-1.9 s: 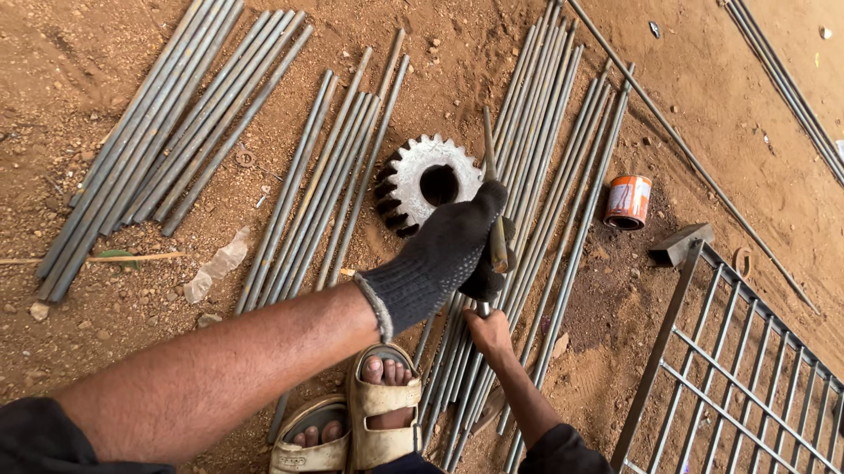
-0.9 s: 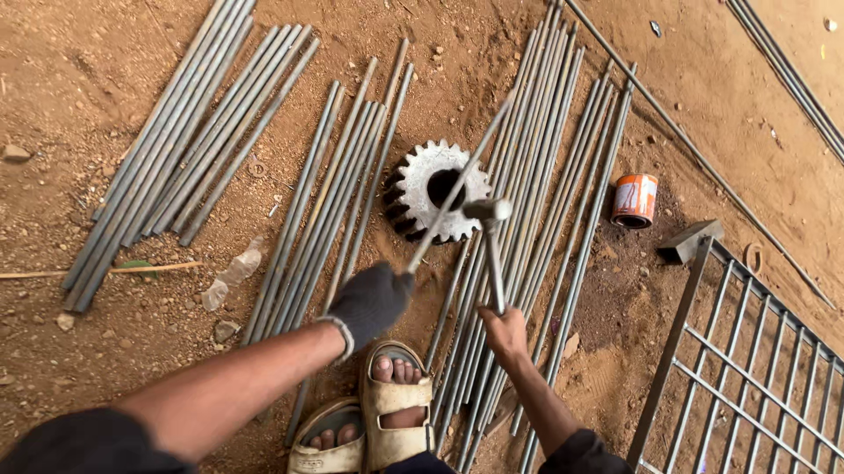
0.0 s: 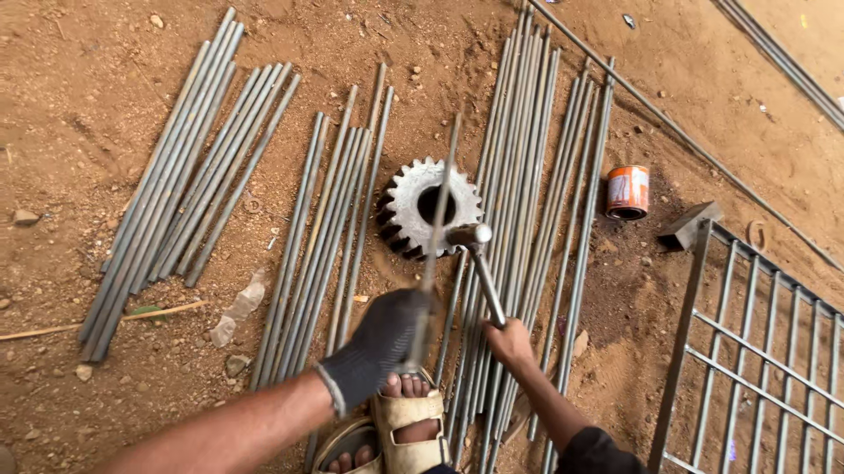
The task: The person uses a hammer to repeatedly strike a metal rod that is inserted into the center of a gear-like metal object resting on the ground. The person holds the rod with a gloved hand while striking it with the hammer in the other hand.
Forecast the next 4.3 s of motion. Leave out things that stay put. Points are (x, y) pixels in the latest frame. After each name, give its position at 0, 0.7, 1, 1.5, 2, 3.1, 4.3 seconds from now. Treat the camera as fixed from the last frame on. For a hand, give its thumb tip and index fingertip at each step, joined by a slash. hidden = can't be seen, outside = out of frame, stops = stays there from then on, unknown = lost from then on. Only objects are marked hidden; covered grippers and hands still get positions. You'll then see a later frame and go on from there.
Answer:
metal hammer: (481, 266) (491, 281) (477, 266) (532, 249) (591, 196) (474, 262) (492, 265)
gray metal rod: (438, 230) (451, 205) (424, 240) (385, 299) (384, 308) (35, 229) outside
left hand: (422, 296)/(431, 313) (453, 220)/(479, 254) (431, 270)/(437, 300) (290, 401)/(289, 411) (310, 419)/(303, 429) (85, 339)/(100, 366) (341, 356)/(318, 366)
right hand: (490, 323)/(494, 330) (488, 328)/(489, 334) (483, 326)/(489, 333) (505, 301)/(506, 317) (539, 259)/(539, 276) (468, 310)/(479, 324) (493, 327)/(496, 336)

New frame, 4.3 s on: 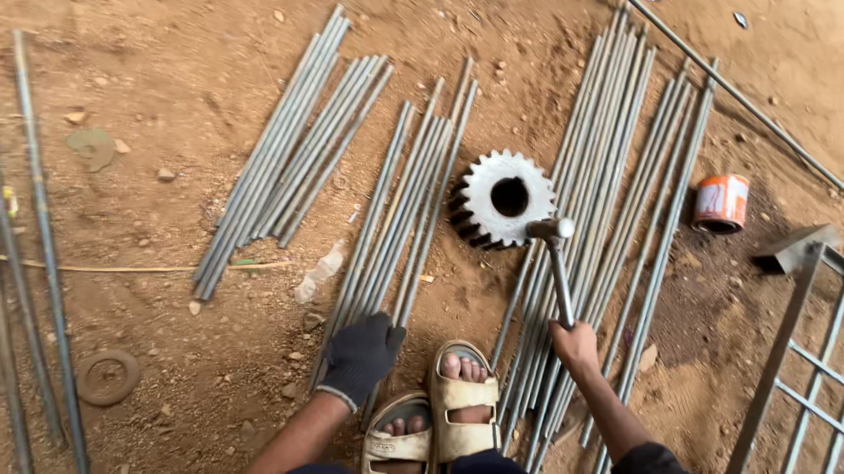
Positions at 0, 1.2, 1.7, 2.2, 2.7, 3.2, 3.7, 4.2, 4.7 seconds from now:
metal hammer: (558, 263) (556, 263) (555, 264) (550, 267) (553, 264) (556, 270) (554, 270) (554, 231) (539, 216)
gray metal rod: (434, 211) (434, 211) (436, 212) (452, 219) (481, 196) (522, 185) (503, 204) (485, 195) (498, 194)
left hand: (406, 328)/(385, 334) (412, 334)/(387, 331) (401, 332)/(384, 333) (445, 313)/(452, 338) (453, 316)/(451, 329) (520, 189)/(543, 233) (509, 255)/(515, 280) (434, 276)/(431, 283) (452, 294)/(448, 294)
right hand: (554, 325)/(557, 336) (552, 326)/(559, 330) (551, 327)/(559, 331) (546, 329)/(552, 333) (550, 323)/(553, 328) (551, 326)/(555, 332) (548, 329)/(552, 332) (536, 275)/(520, 294) (538, 263)/(533, 275)

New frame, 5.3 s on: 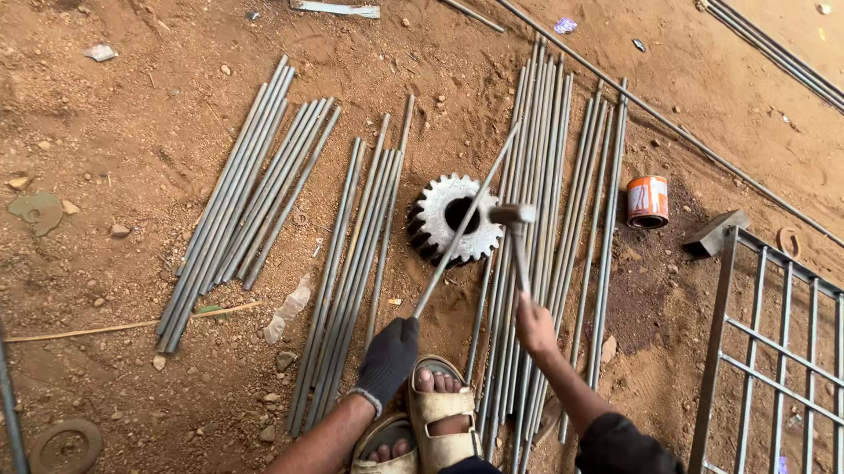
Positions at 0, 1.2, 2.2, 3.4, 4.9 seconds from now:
metal hammer: (518, 245) (514, 271) (507, 272) (506, 276) (510, 278)
gray metal rod: (463, 226) (483, 223) (485, 214) stops
left hand: (414, 318)/(411, 335) (491, 237)/(487, 283) (489, 211)/(487, 259) (488, 214)/(502, 245) (497, 215)/(492, 265)
right hand: (522, 297)/(512, 312) (521, 314)/(520, 340) (512, 312)/(508, 336) stops

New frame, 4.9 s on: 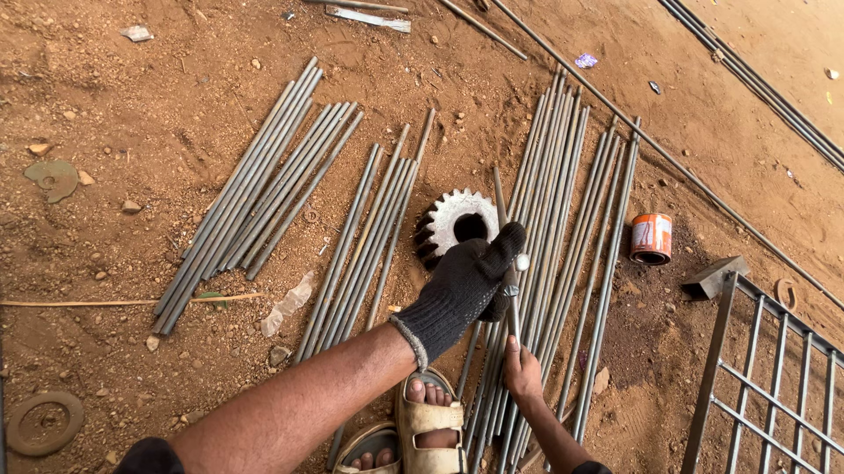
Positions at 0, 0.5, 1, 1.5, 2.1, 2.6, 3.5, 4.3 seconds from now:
metal hammer: (514, 300) (511, 294) (508, 291) (579, 248) (534, 247) (568, 216) (577, 205) (535, 243)
gray metal rod: (504, 226) (461, 256) (405, 304) (401, 312) (397, 314) (395, 312) (405, 321) (409, 320)
left hand: (518, 231)/(506, 282) (425, 336)/(419, 354) (315, 407)/(302, 405) (307, 434)/(296, 409) (306, 433)/(290, 421) (308, 434)/(292, 431) (322, 422)/(307, 426) (321, 412)/(313, 424)
right hand: (513, 335)/(506, 359) (514, 337)/(507, 361) (515, 341)/(508, 363) (550, 298)/(536, 313) (536, 290)/(536, 312) (556, 265)/(541, 290) (581, 269)/(559, 292) (545, 294)/(531, 312)

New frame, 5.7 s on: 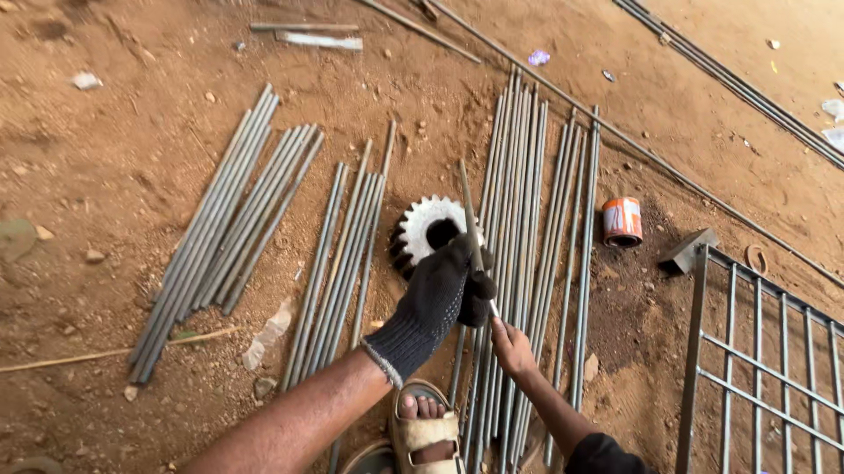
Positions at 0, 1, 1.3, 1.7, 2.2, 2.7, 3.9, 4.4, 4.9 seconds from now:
metal hammer: (488, 292) (490, 296) (492, 299) (492, 300) (493, 300) (489, 290) (526, 264) (580, 250) (548, 261)
gray metal rod: (472, 230) (462, 218) (462, 218) (462, 219) (463, 219) (460, 227) (451, 215) (456, 223) (458, 219)
left hand: (466, 236)/(488, 263) (461, 240)/(475, 269) (463, 238)/(473, 269) (460, 231)/(474, 268) (465, 240)/(475, 266) (463, 251)/(464, 290) (402, 297)/(390, 308) (439, 371)/(437, 363) (418, 328)/(414, 295)
right hand: (500, 321)/(494, 343) (499, 321)/(491, 335) (497, 320)/(492, 341) (497, 318)/(497, 323) (497, 321)/(493, 342) (498, 321)/(490, 338) (537, 324)/(526, 342) (570, 313)/(547, 327) (552, 325)/(538, 342)

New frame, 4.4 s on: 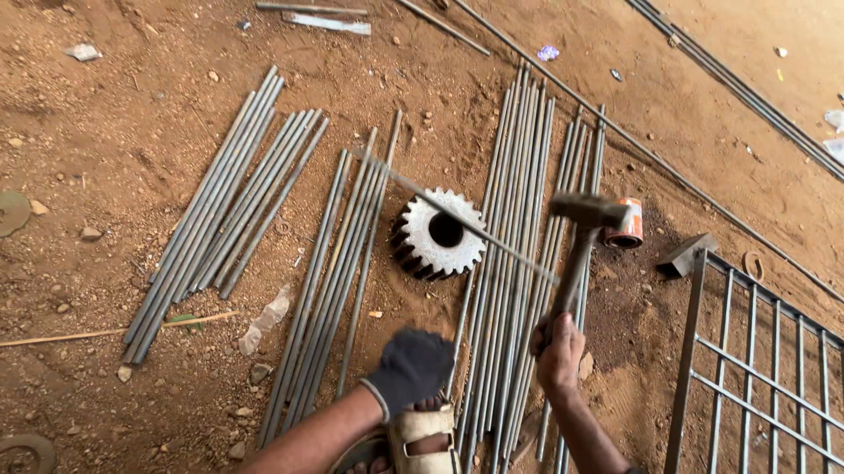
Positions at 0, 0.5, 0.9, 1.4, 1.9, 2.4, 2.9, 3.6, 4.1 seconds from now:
metal hammer: (580, 253) (548, 262) (483, 257) (483, 280) (488, 279) (485, 280) (582, 226) (488, 281) (488, 290)
gray metal rod: (458, 219) (460, 214) (453, 222) (449, 257) (455, 234) (418, 271) (392, 329) (426, 280) (441, 246)
left hand: (432, 367)/(430, 359) (412, 322)/(411, 289) (419, 333)/(407, 322) (446, 310)/(464, 334) (455, 267)/(484, 290) (378, 366)/(379, 400) (319, 446)/(312, 461) (409, 346)/(420, 370) (437, 248)/(460, 281)
right hand: (567, 315)/(543, 328) (548, 326)/(532, 343) (503, 316)/(496, 329) (500, 328)/(501, 339) (502, 331)/(497, 348) (500, 330)/(501, 338) (546, 288)/(523, 291) (506, 335)/(501, 357) (502, 338)/(495, 357)

